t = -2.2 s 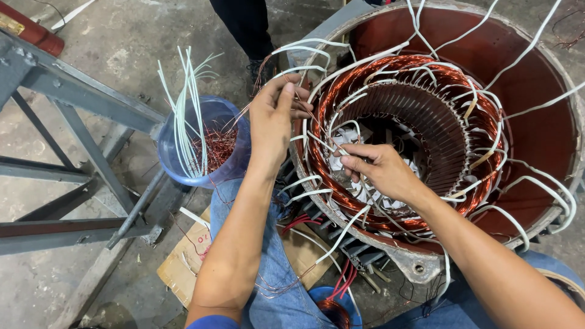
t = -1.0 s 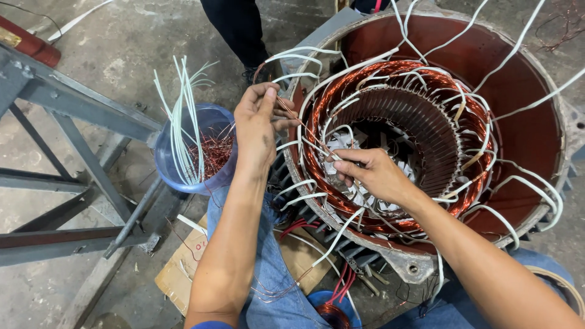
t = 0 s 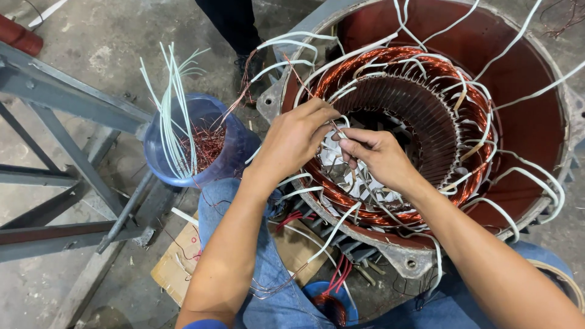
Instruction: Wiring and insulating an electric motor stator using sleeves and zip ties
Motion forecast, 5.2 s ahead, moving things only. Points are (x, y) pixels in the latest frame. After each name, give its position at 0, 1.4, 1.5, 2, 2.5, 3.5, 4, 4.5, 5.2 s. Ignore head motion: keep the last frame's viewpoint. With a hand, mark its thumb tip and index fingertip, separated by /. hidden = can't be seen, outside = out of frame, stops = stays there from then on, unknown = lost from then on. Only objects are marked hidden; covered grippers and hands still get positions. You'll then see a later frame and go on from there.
white-sleeved copper lead wires: (340, 133) (344, 131) (344, 131) (341, 133) (342, 131) (349, 126) (347, 130) (342, 139) (351, 136)
left hand: (329, 128)/(340, 117) (325, 110)/(328, 112) (325, 105)/(331, 110) (336, 114)/(336, 116) (335, 112)/(336, 113) (349, 118)/(343, 110) (348, 123)/(342, 116) (400, 31)/outside (356, 143)/(339, 121)
right hand: (342, 143)/(331, 135) (345, 139)/(334, 137) (345, 139)/(334, 134) (345, 141)/(332, 142) (347, 138)/(333, 147) (349, 134)/(338, 143) (348, 134)/(339, 141) (342, 142)/(341, 160) (352, 135)/(344, 125)

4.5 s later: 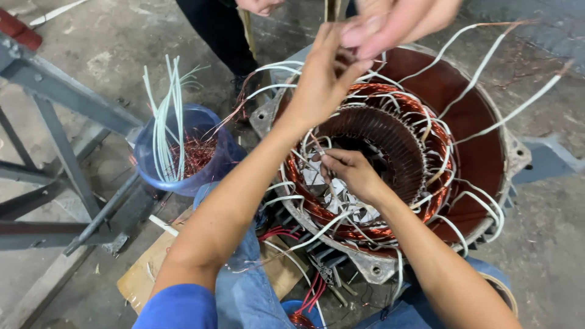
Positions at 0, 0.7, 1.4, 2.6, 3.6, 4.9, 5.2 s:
red cable with white sleeve: hidden (340, 94) (337, 98) (329, 91) (329, 94) (327, 88) (331, 88)
left hand: (371, 68)/(365, 32) (335, 159)/(321, 139) (327, 164)/(328, 149) (324, 140)/(321, 118) (321, 142)/(323, 126) (322, 129)/(321, 122) (324, 132)/(325, 121)
right hand: (322, 156)/(320, 172) (331, 152)/(325, 143) (329, 147)/(324, 139) (329, 154)/(324, 144) (329, 152)/(321, 147) (323, 159)/(316, 149) (320, 156)/(314, 154)

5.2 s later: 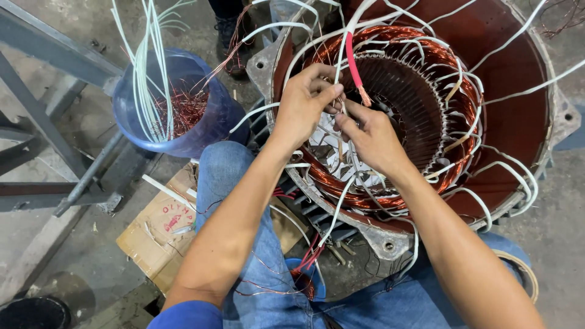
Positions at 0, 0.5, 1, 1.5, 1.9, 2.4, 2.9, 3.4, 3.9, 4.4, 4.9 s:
white-sleeved copper lead wires: (343, 108) (340, 112) (343, 113) (345, 109) (345, 109) (343, 112) (344, 111) (350, 112) (355, 109) (356, 118) (347, 117)
red cable with white sleeve: (352, 26) (354, 35) (378, 30) (359, 25) (356, 29) (352, 27) (352, 27) (360, 28) (353, 32) (348, 37) (339, 37)
left hand: (340, 86)/(340, 72) (341, 91)/(343, 81) (348, 93)/(355, 74) (343, 91)/(343, 72) (342, 93)/(344, 76) (340, 91)/(341, 76) (341, 90)/(341, 75) (352, 98)/(350, 72) (351, 97)/(347, 86) (347, 109)/(347, 106) (339, 109)/(330, 101)
right hand: (334, 117)/(326, 114) (330, 128)/(329, 114) (339, 122)/(331, 118) (348, 119)/(345, 103) (349, 118)/(345, 114) (346, 125)/(343, 121) (343, 116)/(339, 101) (350, 114)/(341, 103) (349, 109)/(343, 106) (345, 111)/(339, 125) (340, 118)/(332, 122)

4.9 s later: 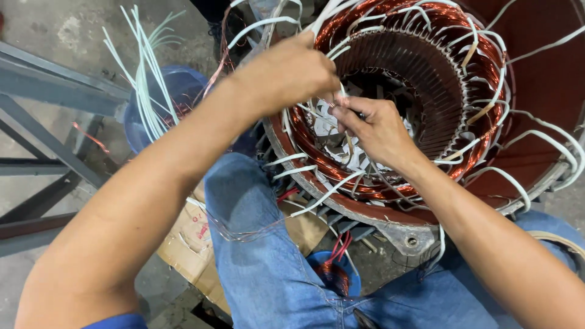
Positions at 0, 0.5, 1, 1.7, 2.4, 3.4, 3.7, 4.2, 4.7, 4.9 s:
white-sleeved copper lead wires: (342, 108) (340, 105) (339, 117) (352, 103) (350, 98) (353, 100) (351, 102) (347, 108) stops
red cable with white sleeve: (319, 24) (316, 26) (332, 14) (326, 21) (322, 11) (318, 18) (321, 17) (320, 24) (317, 27) (316, 27)
left hand: (332, 101)/(322, 94) (337, 98)/(324, 91) (342, 20)/(324, 11) outside (342, 69)/(347, 75) (339, 80)/(340, 80) (335, 85)/(339, 72) (329, 93)/(333, 76) (324, 94)/(328, 90) (326, 92)/(329, 84)
right hand: (335, 111)/(328, 116) (338, 107)/(332, 109) (335, 117)/(335, 131) (346, 105)/(340, 118) (350, 98)/(347, 114) (351, 110)/(343, 95) (350, 107)/(339, 100) (347, 105)/(337, 113) (340, 110)/(341, 104) (338, 112)/(342, 104)

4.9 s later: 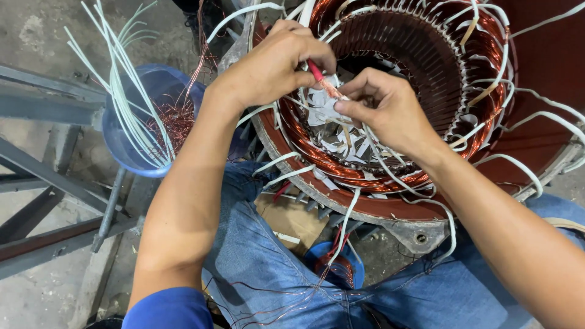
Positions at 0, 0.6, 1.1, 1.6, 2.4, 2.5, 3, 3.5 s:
white-sleeved copper lead wires: (346, 101) (342, 94) (354, 85) (351, 90) (356, 91) (357, 90) (374, 93) (374, 96)
red cable with white sleeve: (305, 16) (305, 5) outside (306, 3) (324, 32) (326, 32) (327, 31) (331, 34)
left hand: (322, 88)/(325, 79) (320, 81)/(321, 65) (297, 28)/(292, 26) (305, 100)/(320, 72) (360, 98)/(366, 84) (365, 99)/(372, 85) (374, 100)/(375, 76) (371, 101)/(380, 90)
right hand: (336, 109)/(340, 100) (348, 102)/(336, 90) (354, 92)/(349, 93) (355, 97)/(347, 77) (371, 76)/(362, 59) (371, 72)/(360, 55) (377, 68)/(375, 68) (378, 79)/(380, 71)

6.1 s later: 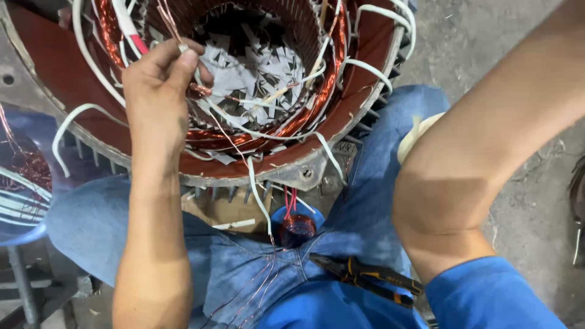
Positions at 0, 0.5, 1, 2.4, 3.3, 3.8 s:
white-sleeved copper lead wires: (184, 48) (183, 52) (192, 84) (182, 57) stops
red cable with white sleeve: (123, 16) (113, 3) hidden outside (95, 9) (98, 10)
black and orange pliers: (366, 276) (366, 276) (366, 276) outside (221, 7) (224, 3)
left hand: (189, 56)/(203, 49) (191, 55)/(203, 51) (188, 63)/(201, 69) (185, 62)/(199, 48) (187, 64)/(204, 52) (187, 63)/(201, 48)

